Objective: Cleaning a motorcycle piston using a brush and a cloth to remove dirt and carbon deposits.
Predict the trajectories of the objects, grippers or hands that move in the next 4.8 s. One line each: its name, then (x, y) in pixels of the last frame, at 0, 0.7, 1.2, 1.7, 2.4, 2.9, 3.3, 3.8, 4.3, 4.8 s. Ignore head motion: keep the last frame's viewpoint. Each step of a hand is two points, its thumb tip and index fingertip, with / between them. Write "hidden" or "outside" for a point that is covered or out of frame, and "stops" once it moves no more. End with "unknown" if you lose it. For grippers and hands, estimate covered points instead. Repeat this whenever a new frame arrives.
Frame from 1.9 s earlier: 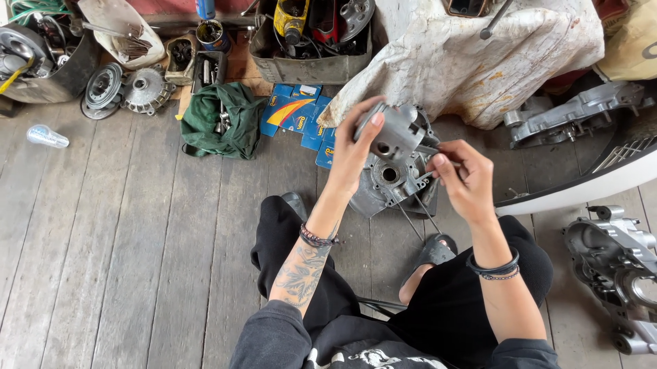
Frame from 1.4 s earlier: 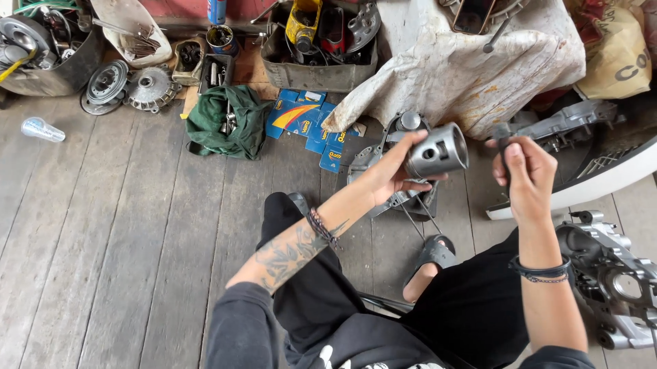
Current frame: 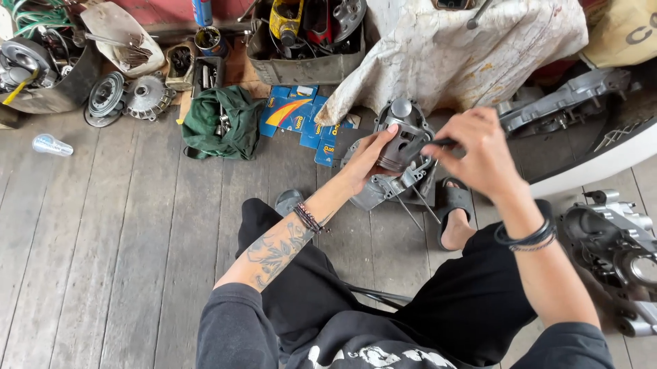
gray metal piston: (402, 147) (399, 139) (393, 136) (392, 135) (396, 125) (395, 132) (397, 135) stops
black-handled brush: (443, 146) (439, 143) (443, 129) (440, 136) (436, 140) (446, 134) (442, 137) (448, 141) (450, 147) (462, 138)
left hand: (399, 126)/(403, 137) (395, 114)/(402, 111) (386, 113)/(394, 109) (389, 118)/(392, 111) (389, 110)/(390, 105) (389, 116)/(392, 109) (394, 121)/(396, 112) (402, 128)/(398, 108) (401, 131)/(401, 116) (400, 123)/(405, 109)
right hand: (422, 150)/(436, 142) (419, 145)/(437, 142) (427, 130)/(444, 128) (421, 139)/(436, 135) (412, 144)/(432, 140) (424, 138)/(446, 134) (420, 140)/(441, 136) (422, 145)/(441, 142) (424, 148)/(438, 150) (438, 137)/(455, 141)

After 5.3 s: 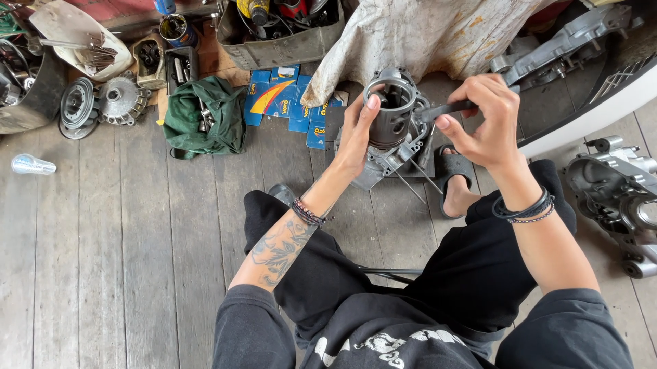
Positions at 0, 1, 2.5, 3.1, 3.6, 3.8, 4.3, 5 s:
black-handled brush: (455, 107) (449, 110) (454, 104) (453, 104) (445, 112) (442, 115) (458, 104) (453, 112)
left hand: (376, 96)/(390, 84) (402, 118)/(394, 88) (390, 106)/(384, 86) (390, 106)/(381, 85) (389, 106)/(377, 83) (390, 107)/(381, 86) (398, 112)/(403, 87) (387, 105)/(398, 84)
right hand: (435, 121)/(450, 110) (425, 137)/(446, 113) (426, 126)/(452, 106) (426, 127)/(451, 107) (413, 137)/(441, 114) (410, 141)/(441, 119) (430, 128)/(457, 108) (420, 135)/(452, 116)

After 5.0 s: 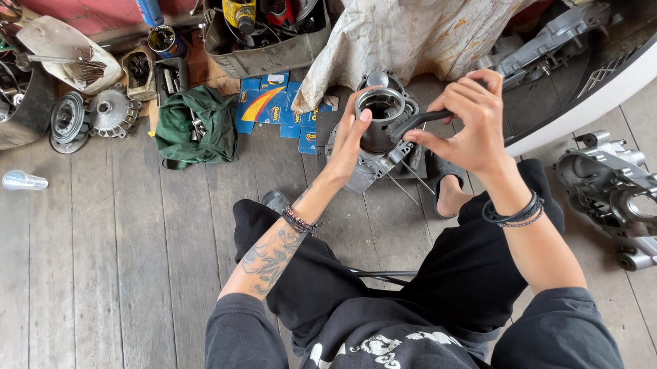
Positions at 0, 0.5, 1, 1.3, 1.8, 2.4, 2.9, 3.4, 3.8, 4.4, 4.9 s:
gray metal piston: (380, 119) (380, 117) (376, 115) (372, 113) (376, 117) (378, 117) (378, 121) (389, 130) (386, 119) (381, 116) (380, 116)
left hand: (368, 111)/(380, 89) (379, 118)/(374, 91) (374, 116)/(368, 92) (371, 112)/(365, 89) (370, 113)/(372, 90) (380, 119)/(377, 88) (379, 121)/(383, 92) (387, 124)/(395, 102) (370, 111)/(382, 95) (378, 115)/(379, 92) (382, 120)/(374, 90)

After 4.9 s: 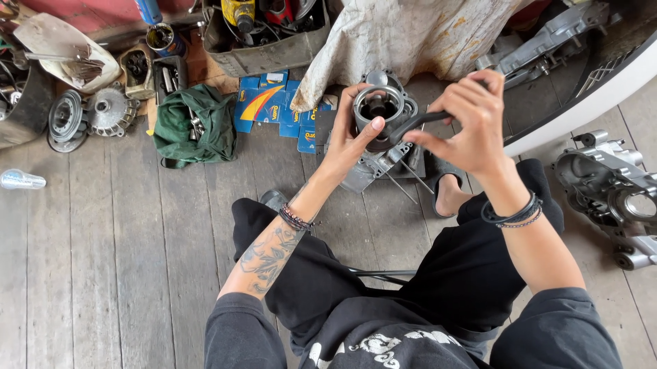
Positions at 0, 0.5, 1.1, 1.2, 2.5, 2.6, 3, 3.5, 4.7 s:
gray metal piston: (379, 115) (380, 122) (377, 120) (377, 120) (371, 109) (370, 108) (367, 108) (367, 107) (375, 113)
black-handled brush: (432, 116) (444, 107) (438, 110) (428, 121) (431, 113) (429, 114) (423, 119) (426, 116) (429, 119)
left hand: (381, 119)/(373, 89) (375, 115)/(381, 91) (368, 109)/(377, 83) (362, 106)/(378, 80) (367, 110)/(363, 81) (366, 108)/(363, 81) (364, 107)/(362, 80) (364, 106)/(361, 78) (378, 119)/(370, 88)
right hand: (405, 142)/(432, 118) (413, 126)/(443, 109) (405, 131)/(438, 114) (394, 141)/(425, 125) (399, 131)/(436, 117) (397, 132)/(431, 117) (389, 137)/(425, 120) (395, 132)/(430, 120) (397, 141)/(433, 122)

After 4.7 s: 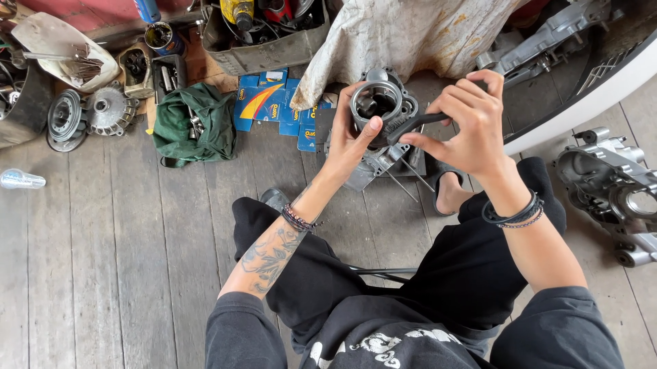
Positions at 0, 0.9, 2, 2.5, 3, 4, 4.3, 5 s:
gray metal piston: (376, 112) (373, 110) (381, 115) (381, 118) (386, 125) (382, 128) (374, 123) (374, 132)
black-handled brush: (430, 118) (437, 108) (442, 109) (439, 112) (442, 118) (445, 112) (428, 131) (438, 118)
left hand: (378, 118)/(371, 87) (375, 114)/(367, 84) (384, 120)/(377, 87) (384, 120)/(379, 90) (374, 117)/(395, 98) (376, 115)/(390, 102) (361, 103)/(378, 98) (364, 105)/(388, 116)
right hand: (397, 140)/(434, 121) (407, 132)/(443, 112) (412, 133)/(448, 113) (411, 137)/(441, 116) (414, 143)/(440, 120) (415, 139)/(447, 116) (397, 151)/(427, 133) (407, 138)/(435, 123)

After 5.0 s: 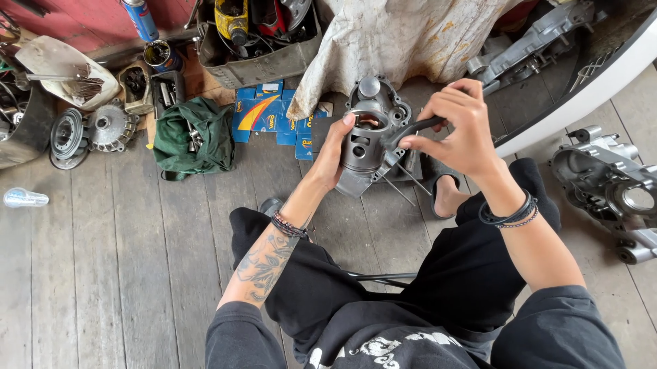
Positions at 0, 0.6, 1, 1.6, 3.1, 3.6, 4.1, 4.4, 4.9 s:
gray metal piston: (364, 139) (363, 141) (360, 140) (362, 144) (356, 132) (371, 147) (359, 129) stops
black-handled brush: (425, 123) (426, 125) (417, 135) (421, 130) (407, 140) (423, 125) (413, 129) (402, 141) (425, 118)
left hand: (353, 113)/(378, 123) (354, 118)/(377, 124) (351, 116)/(376, 122) (357, 120)/(375, 127) (348, 106)/(359, 113) (374, 114)/(368, 119) (346, 107)/(355, 104) (363, 116)/(359, 100) (353, 114)/(360, 101)
right hand: (396, 144)/(422, 128) (396, 146)/(419, 133) (389, 154)/(413, 141) (393, 150)/(418, 139) (380, 158)/(407, 148) (396, 142)/(424, 136) (384, 145)/(415, 134) (374, 157)/(405, 145) (399, 140)/(432, 125)

